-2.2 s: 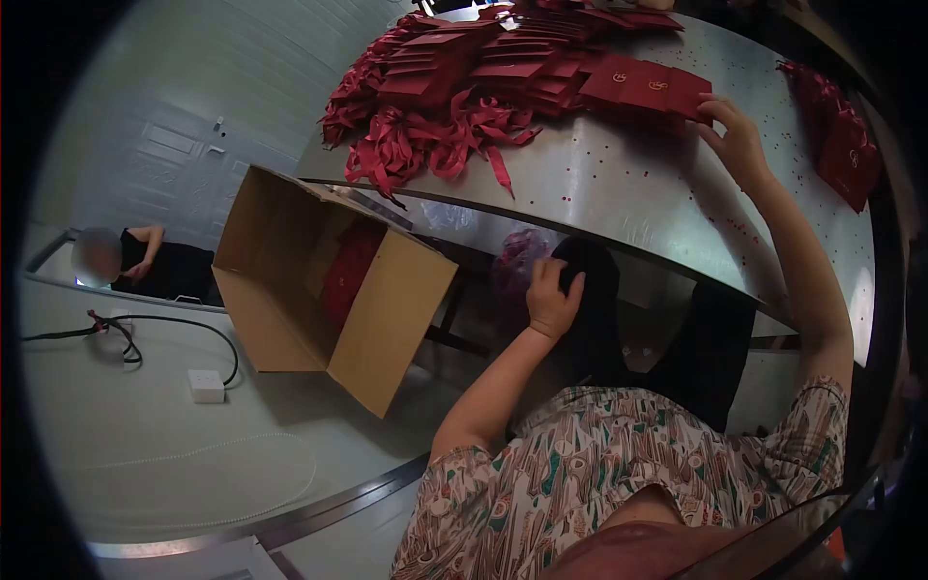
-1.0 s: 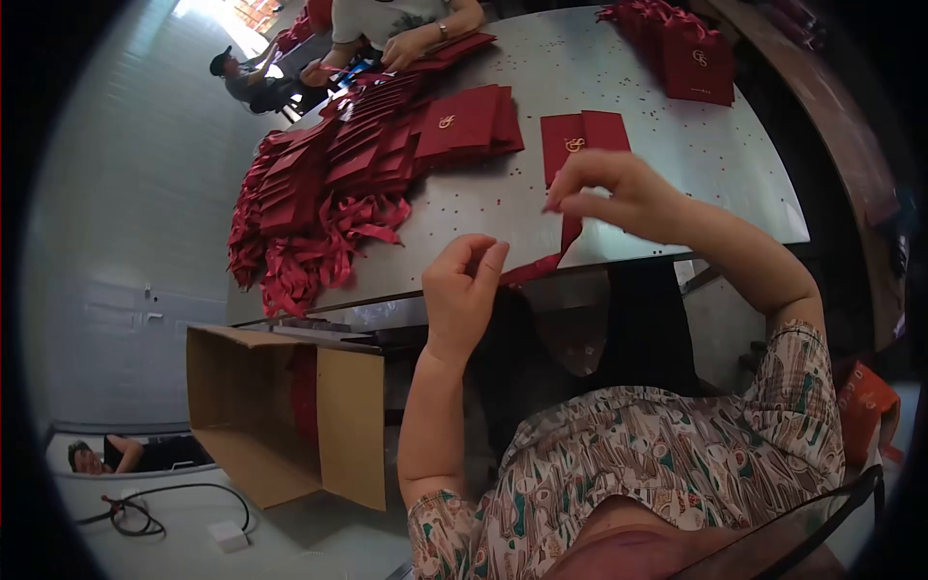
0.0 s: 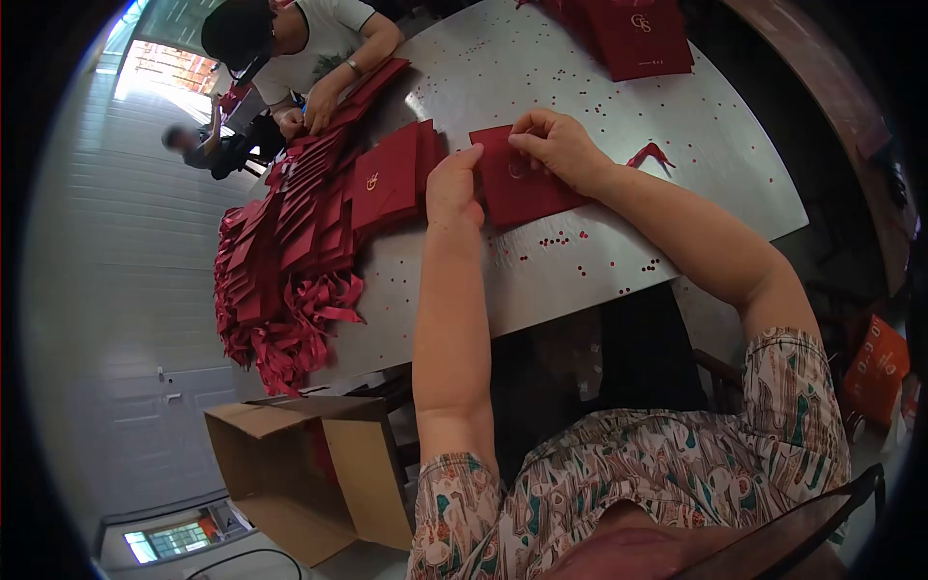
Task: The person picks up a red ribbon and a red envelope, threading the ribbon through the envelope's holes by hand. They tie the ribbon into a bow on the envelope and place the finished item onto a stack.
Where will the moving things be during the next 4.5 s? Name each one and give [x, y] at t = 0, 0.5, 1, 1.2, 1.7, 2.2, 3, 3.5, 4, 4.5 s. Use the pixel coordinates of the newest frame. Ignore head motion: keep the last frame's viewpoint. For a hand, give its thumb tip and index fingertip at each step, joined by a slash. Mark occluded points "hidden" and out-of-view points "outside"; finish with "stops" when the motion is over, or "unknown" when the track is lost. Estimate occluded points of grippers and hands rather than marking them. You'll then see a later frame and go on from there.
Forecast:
red paper gift bag with gold logo: [529, 177] [525, 163] [527, 156] [528, 157] [536, 168] [547, 176] [564, 166] [572, 158] [570, 141] [564, 133]
red satin ribbon: [626, 164] [625, 159] [627, 156] [624, 155] [627, 158] [626, 151] [551, 120] [537, 126] [542, 127] [571, 95]
left hand: [476, 143]/[480, 144] [475, 140]/[478, 135] [482, 136]/[487, 131] [485, 138]/[489, 133] [493, 144]/[496, 139] [505, 146]/[516, 137] [507, 153]/[508, 150] [449, 145]/[437, 133] [526, 145]/[526, 160] [521, 155]/[516, 151]
right hand: [514, 141]/[514, 141] [514, 136]/[513, 140] [513, 132]/[518, 133] [512, 133]/[516, 126] [517, 139]/[515, 133] [515, 139]/[507, 130] [562, 127]/[552, 109] [570, 108]/[564, 118] [556, 118]/[549, 110] [614, 55]/[609, 46]

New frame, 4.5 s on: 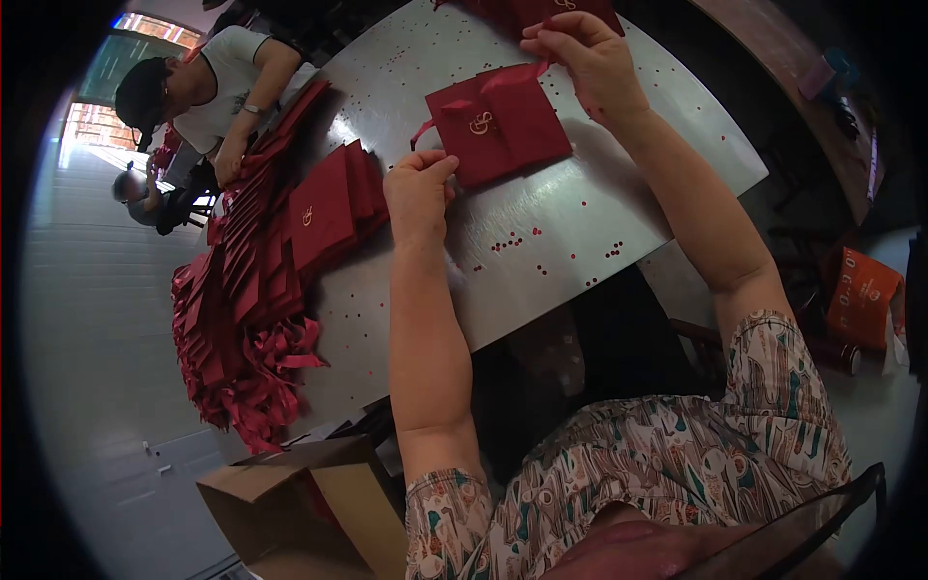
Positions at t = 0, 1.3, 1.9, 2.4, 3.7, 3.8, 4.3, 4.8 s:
red paper gift bag with gold logo: [499, 126] [469, 141] [474, 138] [496, 131] [480, 131] [479, 129] [476, 136] [477, 137]
red satin ribbon: [500, 84] [451, 118] [455, 121] [458, 117] [475, 132] stops
left hand: [456, 159]/[450, 155] [452, 167]/[442, 149] [450, 154]/[447, 153] [470, 154]/[467, 154] [466, 168]/[474, 162] [465, 167]/[475, 159] [474, 165]/[479, 168] [481, 183]/[473, 190]
right hand: [541, 33]/[535, 25] [481, 149]/[479, 146] [473, 145]/[476, 139] [486, 151]/[487, 144] [502, 70]/[503, 67] [499, 92]/[511, 89] [485, 104]/[476, 84] [484, 90]/[475, 76]

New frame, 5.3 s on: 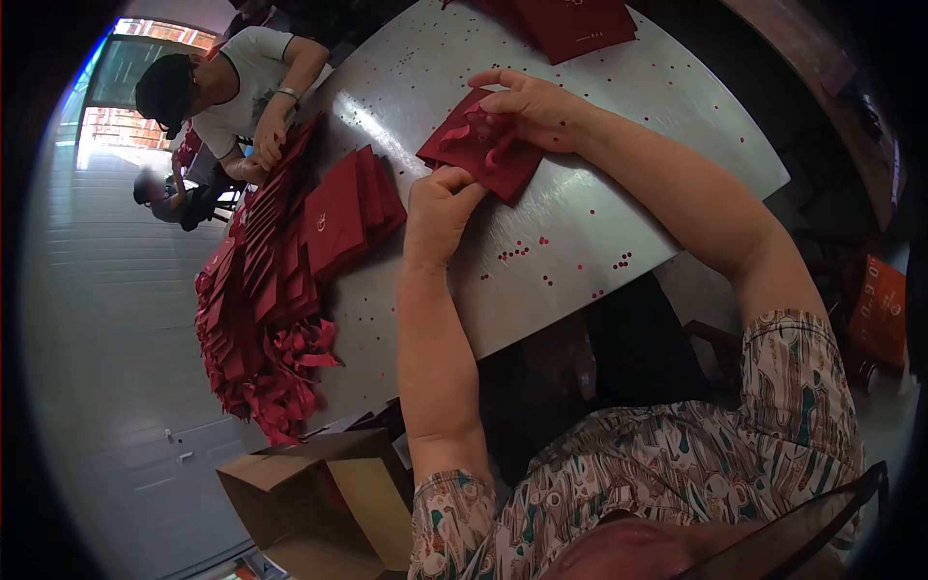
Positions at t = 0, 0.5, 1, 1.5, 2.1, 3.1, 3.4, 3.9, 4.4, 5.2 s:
red paper gift bag with gold logo: [483, 145] [485, 145] [483, 146] [487, 141] [498, 108] [505, 190] [531, 160] stops
red satin ribbon: [483, 128] [464, 136] [452, 185] [424, 172] [413, 149] [447, 158] [454, 160] [445, 176] stops
red satin ribbon: hidden hidden hidden hidden hidden [223, 298] [289, 190] [363, 165] [347, 187] [676, 101]
red satin ribbon: hidden hidden hidden hidden hidden [250, 215] [430, 162] [382, 175] [362, 135] [361, 323]
left hand: [484, 182]/[487, 186] [437, 200]/[417, 183] [447, 198]/[439, 198] [398, 189]/[390, 191] [407, 182]/[403, 182] [442, 161]/[429, 153] [445, 180]/[444, 179] [317, 198]/[354, 167] [313, 213]/[336, 206] [273, 421]/[242, 436]
right hand: [482, 105]/[471, 87] [476, 109]/[466, 93] [475, 116]/[465, 97] [493, 201]/[433, 138] [406, 49]/[400, 48] [196, 263]/[196, 264] [232, 155]/[228, 160] [285, 112]/[287, 112] [252, 125]/[257, 122] outside

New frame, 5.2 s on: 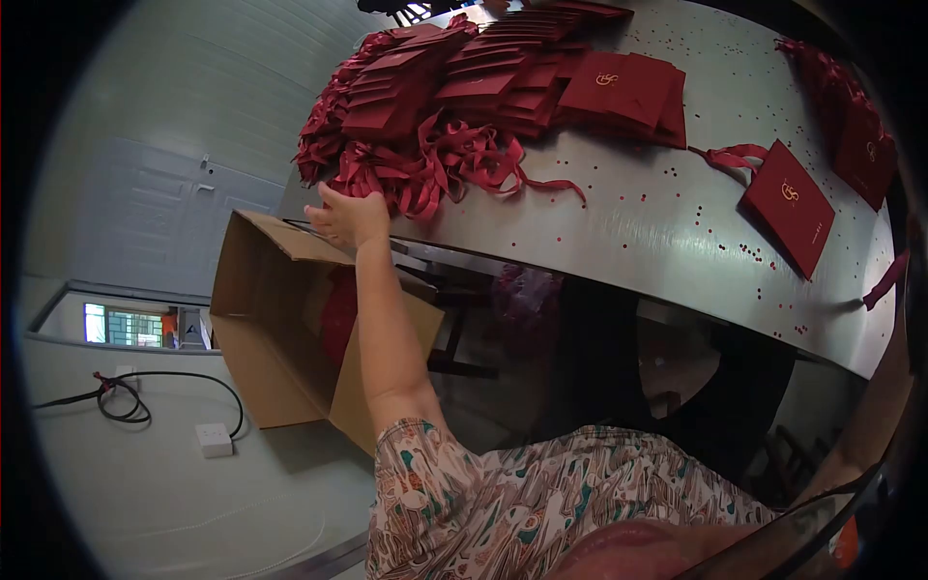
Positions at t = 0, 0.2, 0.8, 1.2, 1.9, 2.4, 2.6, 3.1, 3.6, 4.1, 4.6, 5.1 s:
red paper gift bag with gold logo: [789, 206] [789, 206] [789, 206] [789, 206] [789, 206] [787, 209] [789, 212] [795, 215] [793, 220] [800, 232] stops
red satin ribbon: [887, 280] [881, 282] [873, 264] [857, 255] [868, 283] [856, 269] [858, 269] [861, 265] [855, 254] [862, 262] [856, 255] [800, 194]
bunch of red satin ribbons: [428, 167] [426, 163] [465, 147] [544, 149] [548, 155] stops
left hand: [366, 196]/[317, 186] [375, 196]/[349, 175] [458, 127]/[466, 110] [591, 155]/[622, 119] [707, 115]/[712, 108] [776, 143]/[773, 140] [783, 150]/[779, 146] [788, 160]/[784, 154] [786, 161]/[782, 164] [791, 177]/[796, 172] [777, 175]/[777, 174] [759, 156]/[746, 155]

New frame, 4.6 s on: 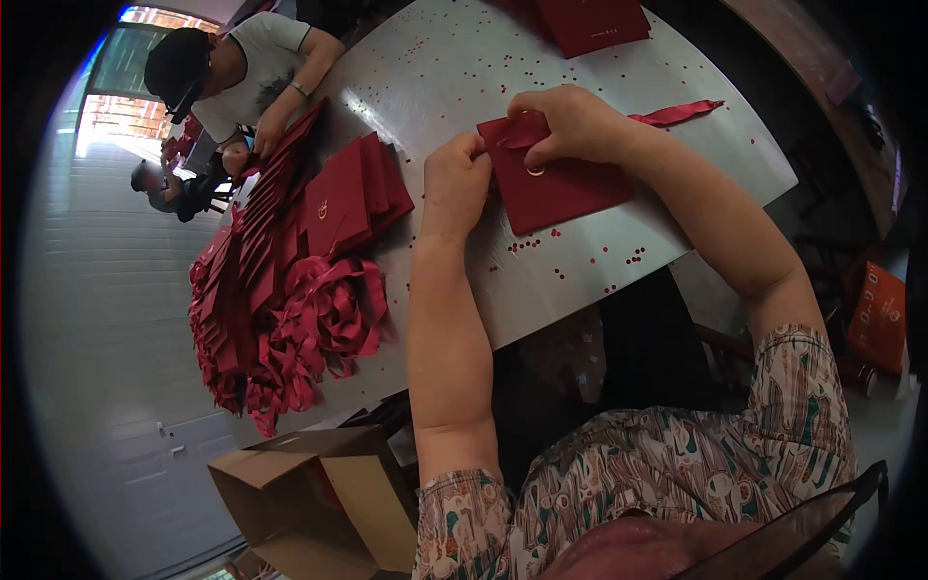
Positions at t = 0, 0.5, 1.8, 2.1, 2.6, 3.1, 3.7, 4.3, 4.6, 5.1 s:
red paper gift bag with gold logo: [554, 171] [556, 170] [531, 164] [528, 168] [521, 167] [519, 168] [521, 145] [512, 135] [523, 137] [522, 144]
red satin ribbon: [635, 120] [523, 140] [546, 158] [536, 172] [521, 168] [492, 143] [497, 108] [494, 100] [506, 104] [514, 101]
left hand: [488, 151]/[491, 147] [454, 158]/[449, 167] [472, 147]/[477, 145] [469, 148]/[472, 147] [475, 147]/[475, 138] [478, 170]/[481, 187] [492, 159]/[482, 144] [470, 153]/[463, 145] [493, 160]/[485, 150] [484, 173]/[475, 149]
right hand: [529, 151]/[515, 117] [553, 141]/[521, 111] [609, 161]/[594, 149] [627, 184]/[586, 191] [584, 199]/[583, 194] [509, 141]/[511, 140] [516, 113]/[508, 106] [516, 158]/[513, 152] [517, 159]/[516, 151] [528, 165]/[525, 155]

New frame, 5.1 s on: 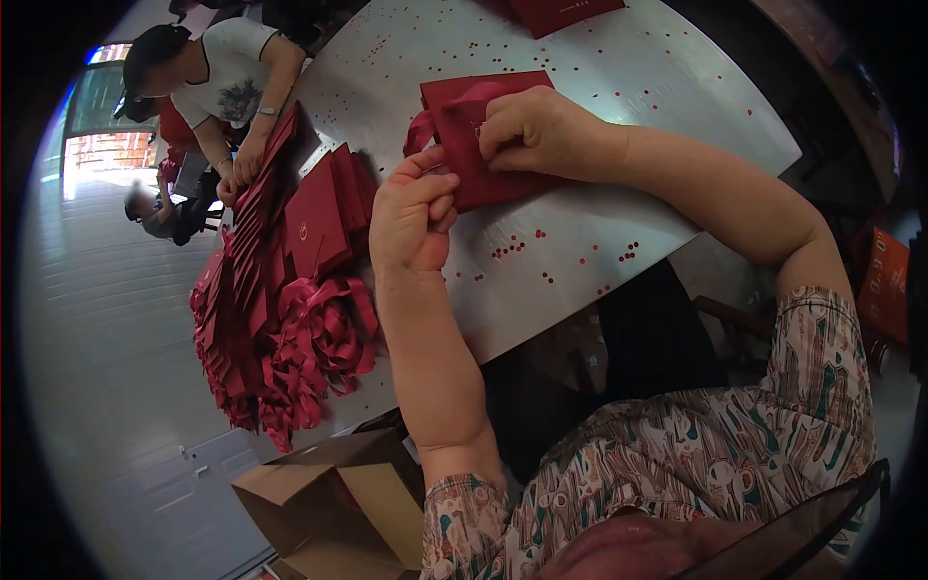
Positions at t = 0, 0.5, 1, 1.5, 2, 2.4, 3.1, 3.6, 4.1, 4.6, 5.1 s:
red paper gift bag with gold logo: [493, 141] [480, 127] [495, 129] [501, 98] [488, 105] [482, 102] [465, 111] [472, 113] [474, 118] [474, 119] [476, 129]
red satin ribbon: [477, 96] [462, 97] [470, 100] [474, 88] [457, 90] [461, 85] [484, 96] [489, 82] [492, 88] [496, 95] [503, 113]
left hand: [453, 179]/[442, 154] [461, 160]/[446, 150] [460, 156]/[455, 150] [471, 146]/[472, 148] [463, 142]/[464, 134] [462, 141]/[465, 133] [447, 144]/[448, 139] [445, 146]/[443, 140] [443, 149]/[443, 136] [477, 161]/[486, 165] [482, 175]/[476, 171]
right hand: [501, 164]/[496, 154] [493, 149]/[486, 140] [489, 153]/[486, 149] [495, 164]/[491, 156] [488, 135]/[481, 132] [481, 136]/[466, 129] [495, 107]/[499, 91] [494, 74]/[481, 63] [482, 84]/[480, 83] [475, 88]/[473, 87] [479, 82]/[479, 91]

